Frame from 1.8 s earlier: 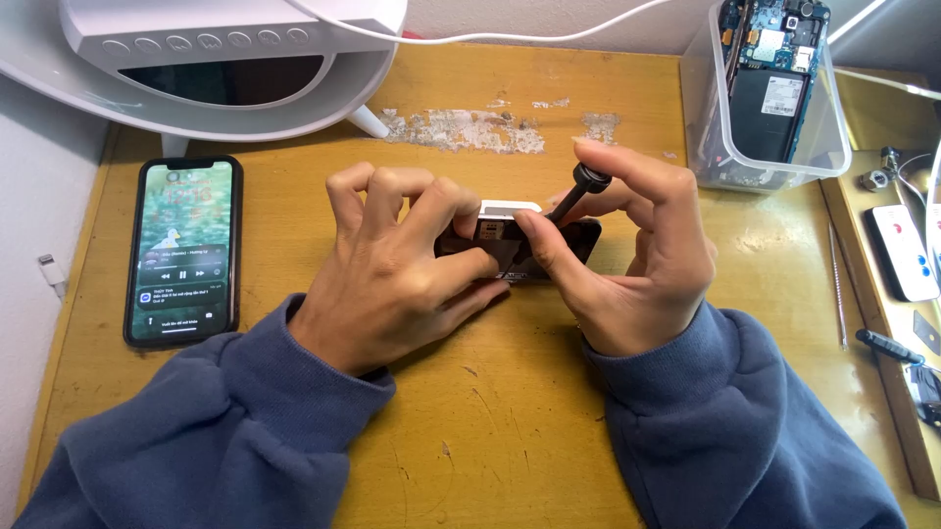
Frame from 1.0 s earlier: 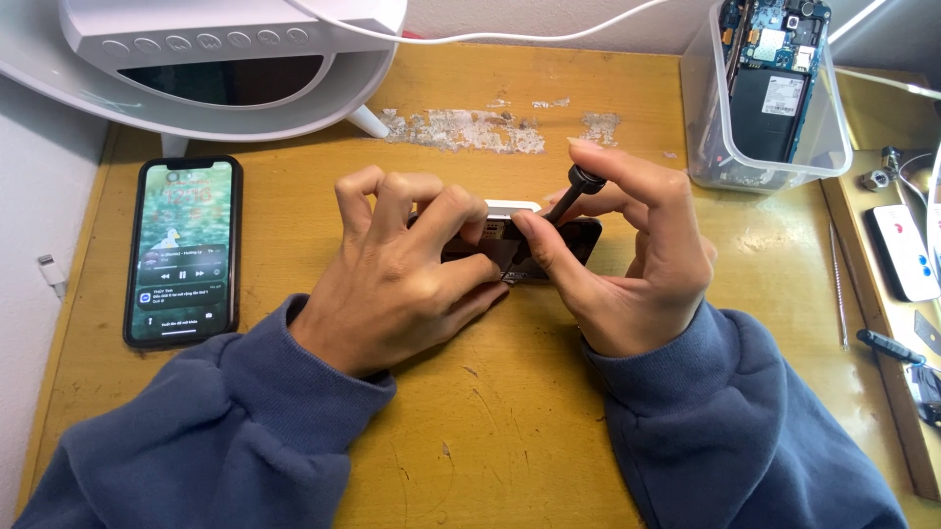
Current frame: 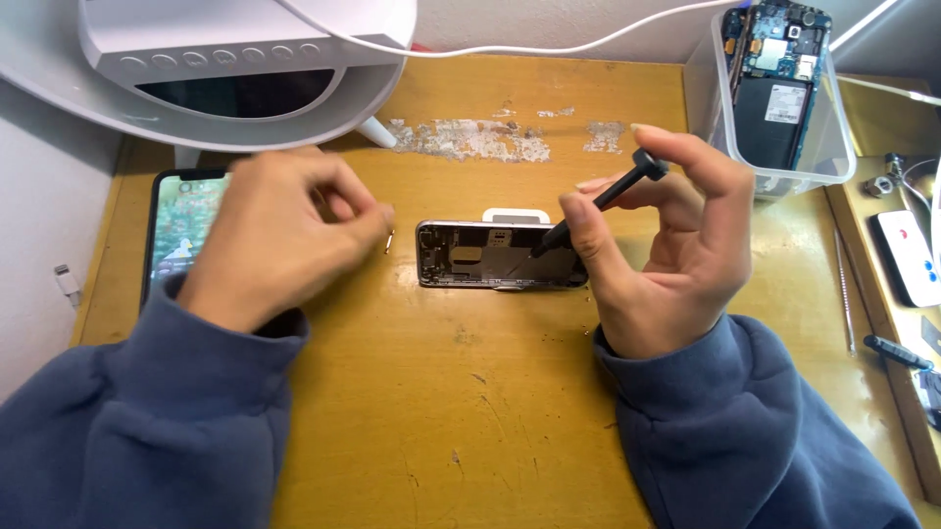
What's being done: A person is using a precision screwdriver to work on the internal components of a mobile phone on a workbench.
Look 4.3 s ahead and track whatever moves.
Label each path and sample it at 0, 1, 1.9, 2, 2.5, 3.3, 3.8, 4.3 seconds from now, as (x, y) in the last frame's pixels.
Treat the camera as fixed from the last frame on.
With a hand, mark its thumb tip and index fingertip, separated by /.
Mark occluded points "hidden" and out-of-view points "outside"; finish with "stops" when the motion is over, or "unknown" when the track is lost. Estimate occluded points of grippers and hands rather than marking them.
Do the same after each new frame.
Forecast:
black precision screwdriver: (591, 210) (559, 230) (537, 227) (528, 226) (501, 221) (505, 219) stops
left hand: (383, 214)/(368, 233) (402, 203)/(378, 218) (479, 251)/(469, 239) (484, 249)/(474, 241) (476, 249)/(465, 235) (482, 252)/(463, 236) stops
right hand: (571, 188)/(648, 141) (528, 226)/(605, 173) (501, 224)/(570, 171) (494, 217)/(553, 166) (469, 239)/(502, 168) (475, 233)/(510, 151) (483, 228)/(507, 138) (502, 240)/(512, 143)

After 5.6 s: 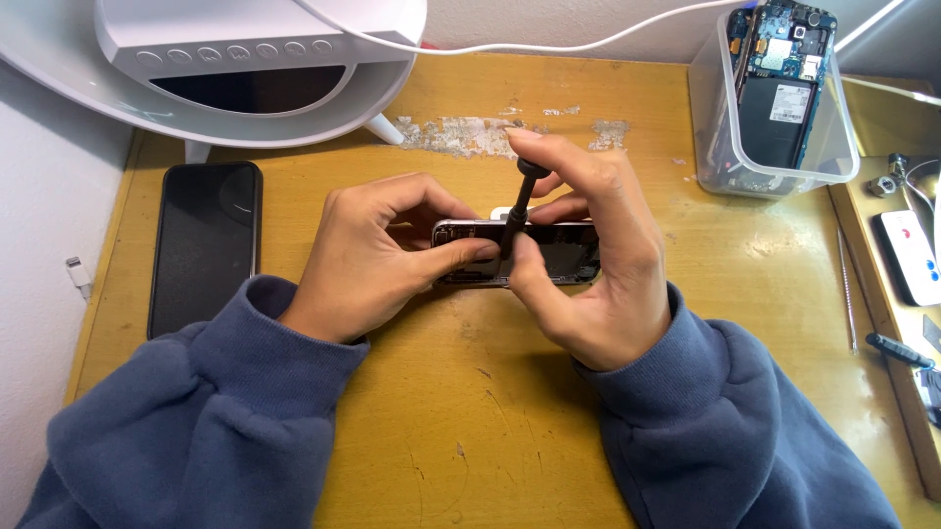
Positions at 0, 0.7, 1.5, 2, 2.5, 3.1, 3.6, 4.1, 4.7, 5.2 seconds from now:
black precision screwdriver: (518, 215) (573, 188) (604, 181) (602, 186) (596, 187) (594, 191) (530, 219) (510, 227) (491, 222) (476, 224)
left hand: (494, 255)/(469, 233) (502, 246)/(483, 195) (536, 299)/(485, 309) (512, 330)/(490, 330) (520, 336)/(494, 332) (540, 362)/(496, 316) (445, 240)/(432, 233) (446, 245)/(433, 240) stops
right hand: (528, 242)/(525, 146) (548, 190)/(613, 101) (577, 166)/(654, 101) (581, 163)/(653, 101) (577, 166)/(647, 101) (572, 170)/(642, 109) (495, 231)/(562, 169) (481, 239)/(539, 174) (464, 232)/(507, 157) (448, 239)/(483, 161)

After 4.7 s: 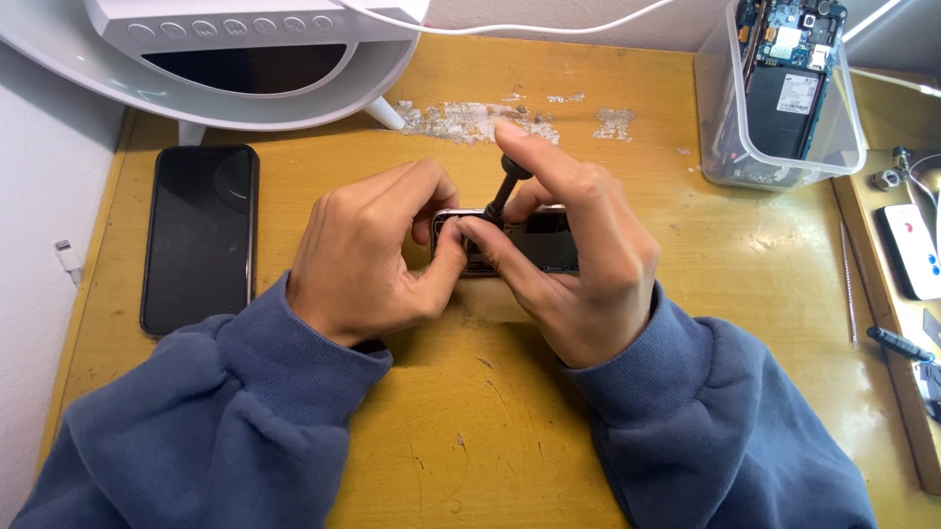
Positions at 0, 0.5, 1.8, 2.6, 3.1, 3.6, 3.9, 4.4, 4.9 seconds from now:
right hand: (468, 217)/(515, 138) (452, 224)/(491, 142) (473, 212)/(489, 127) (471, 226)/(486, 136) (486, 232)/(486, 137) (457, 228)/(485, 141) (469, 215)/(505, 128) (481, 212)/(523, 126) (483, 209)/(522, 128)

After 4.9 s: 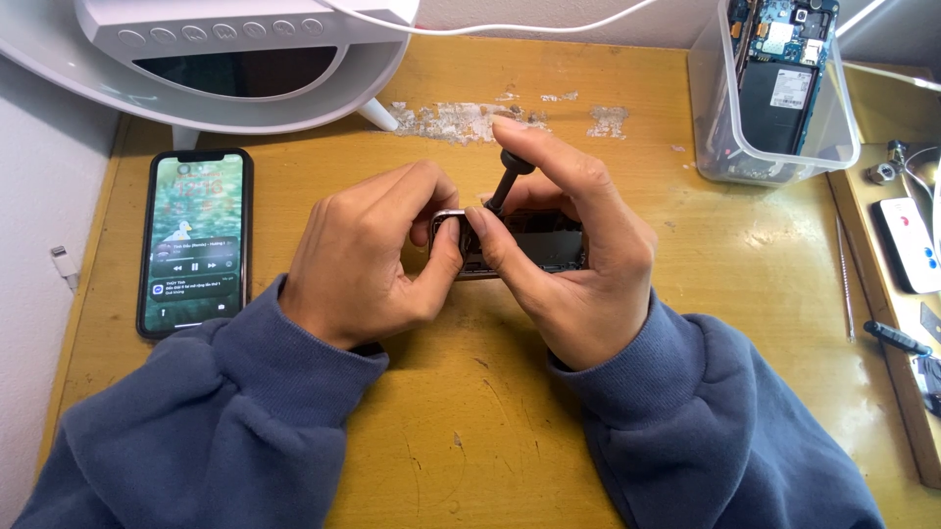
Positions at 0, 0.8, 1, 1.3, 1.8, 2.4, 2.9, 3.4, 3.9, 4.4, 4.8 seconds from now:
black precision screwdriver: (494, 203) (496, 202) (497, 202) (497, 203) (504, 197) (588, 170) (610, 154) (598, 160) (591, 165) (621, 146) (679, 135)
left hand: (448, 227)/(442, 224) (447, 227)/(441, 224) (448, 226)/(439, 226) (448, 226)/(439, 226) (447, 226)/(440, 223) (525, 261)/(478, 254) (517, 289)/(471, 299) (508, 309)/(479, 304) (508, 312)/(484, 311) (496, 215)/(472, 198) (490, 212)/(470, 221)
right hand: (475, 209)/(511, 128) (473, 212)/(513, 127) (475, 210)/(512, 129) (478, 209)/(510, 130) (482, 208)/(524, 126) (564, 148)/(646, 71) (588, 127)/(674, 53) (577, 137)/(654, 63) (569, 140)/(643, 67) (608, 115)/(690, 49) (694, 91)/(673, 88)

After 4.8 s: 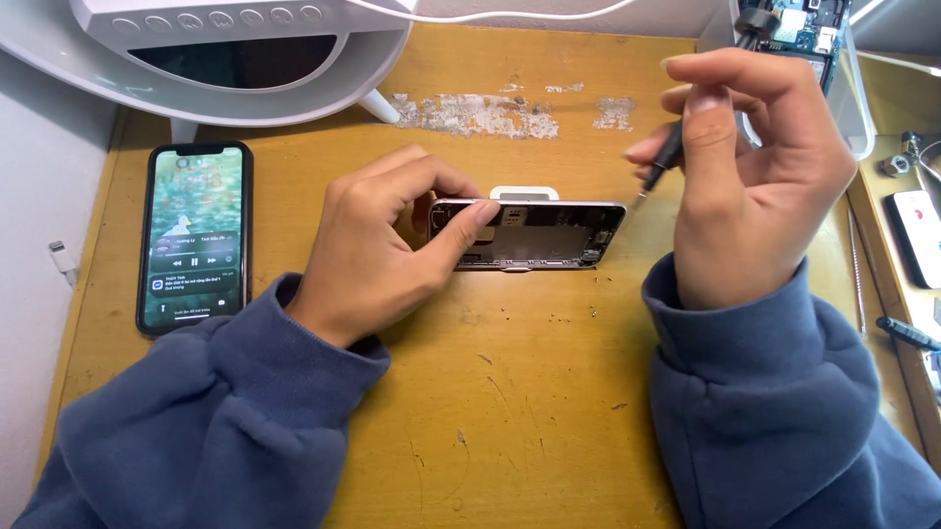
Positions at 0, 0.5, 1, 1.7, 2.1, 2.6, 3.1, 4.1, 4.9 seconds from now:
black precision screwdriver: (688, 125) (640, 176) (643, 138) (766, 91) (685, 118) (658, 135) (655, 132) (480, 213) (451, 227)
opened phone chassis: (523, 235) (492, 194) (462, 172) (483, 228) (517, 246) (516, 244) (507, 247) stops
white plastic phone stand: (523, 194) (523, 194) (586, 151) (608, 129) stops
left hand: (493, 205)/(472, 215) (430, 145)/(432, 166) (403, 117)/(410, 147) (473, 208)/(455, 192) (473, 290)/(468, 195) (474, 294)/(463, 209) (463, 294)/(453, 219) (441, 297)/(448, 218) (443, 294)/(443, 220)
right hand: (704, 78)/(682, 75) (609, 178)/(581, 159) (585, 168)/(590, 134) (774, 85)/(763, 0) (645, 101)/(738, 39) (608, 122)/(697, 63) (630, 136)/(682, 55) (433, 247)/(503, 146) (425, 244)/(461, 170)

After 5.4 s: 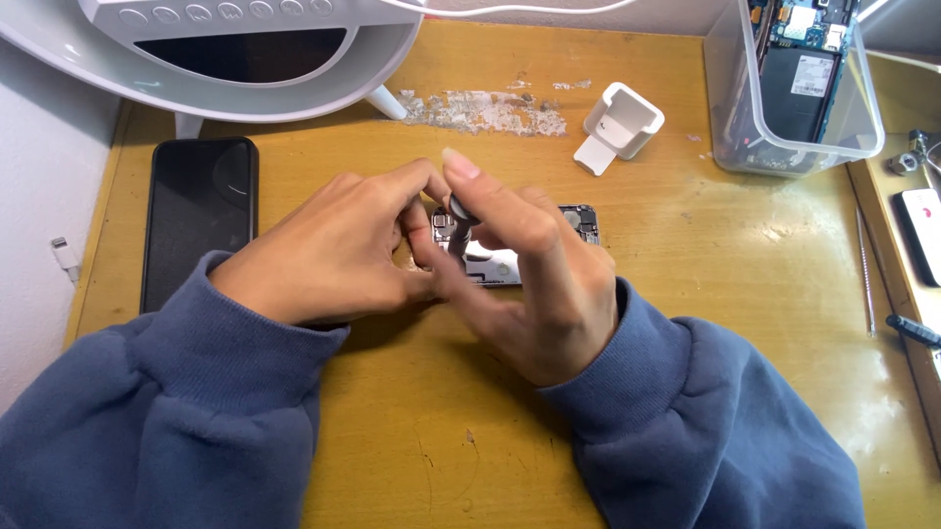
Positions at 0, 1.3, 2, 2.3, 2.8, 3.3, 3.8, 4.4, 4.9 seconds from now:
black precision screwdriver: (459, 240) (531, 198) (505, 216) (498, 217) (483, 234) (456, 245) (455, 249) (474, 222) (537, 192)
left hand: (434, 278)/(438, 222) (456, 299)/(438, 296) (462, 321)/(431, 296) (446, 304)/(426, 251) (448, 289)/(468, 212) (438, 279)/(433, 233) (442, 282)/(418, 240) (452, 295)/(465, 217) (467, 278)/(455, 273)
right hand: (425, 238)/(467, 177) (496, 189)/(586, 115) (467, 220)/(538, 143) (458, 226)/(526, 151) (437, 242)/(508, 172) (462, 257)/(462, 179) (467, 261)/(454, 188) (447, 235)/(486, 162) (502, 184)/(587, 112)

